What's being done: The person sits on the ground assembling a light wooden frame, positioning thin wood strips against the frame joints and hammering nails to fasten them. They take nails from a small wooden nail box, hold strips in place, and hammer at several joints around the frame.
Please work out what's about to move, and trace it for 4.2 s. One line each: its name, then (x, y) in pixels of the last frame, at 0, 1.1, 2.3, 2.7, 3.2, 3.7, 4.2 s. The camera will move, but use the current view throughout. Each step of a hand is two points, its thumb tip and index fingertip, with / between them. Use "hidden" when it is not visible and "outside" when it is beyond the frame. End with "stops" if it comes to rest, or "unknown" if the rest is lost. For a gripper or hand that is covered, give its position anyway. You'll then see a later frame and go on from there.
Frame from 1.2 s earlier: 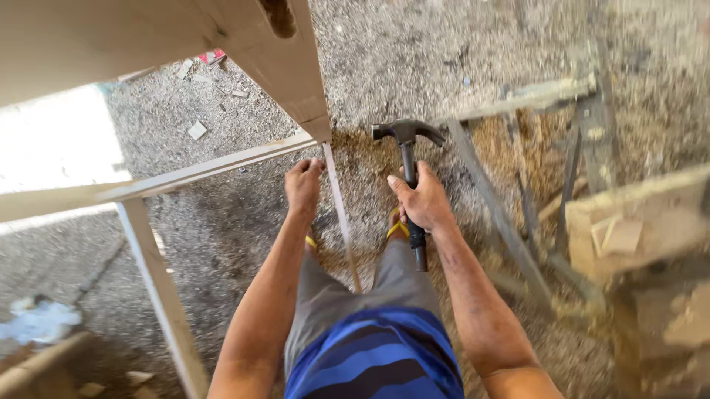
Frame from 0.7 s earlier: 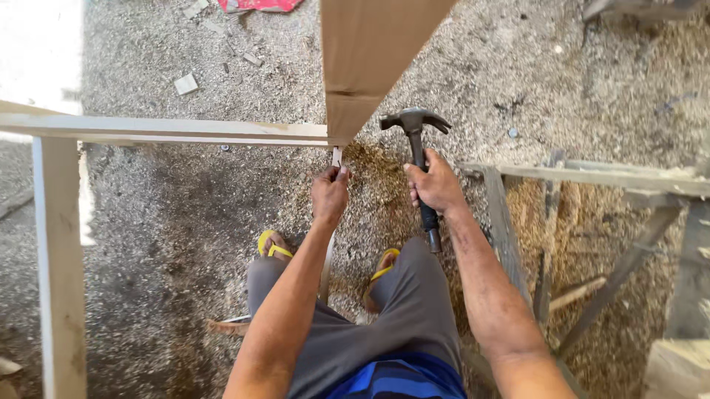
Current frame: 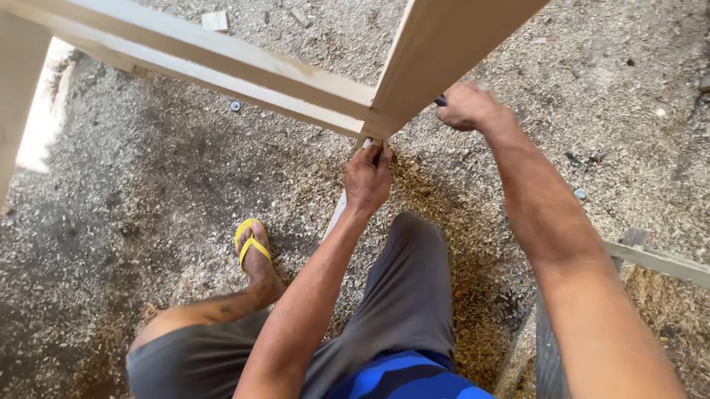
black-handled claw hammer: (442, 101) hidden (425, 203) (432, 203) (433, 202) (415, 203) (440, 206)
left hand: (388, 142)/(387, 154) (398, 170)/(395, 165) (411, 133)/(400, 133) (405, 138)/(397, 135) (399, 144)/(393, 138) (394, 151)/(390, 141) (395, 148)/(393, 136)
right hand: (451, 92)/(453, 83) (441, 94)/(427, 94) (416, 197)/(422, 200) (418, 198)/(424, 202) (415, 200)/(422, 203) (407, 202)/(415, 201) (417, 202)/(425, 202)

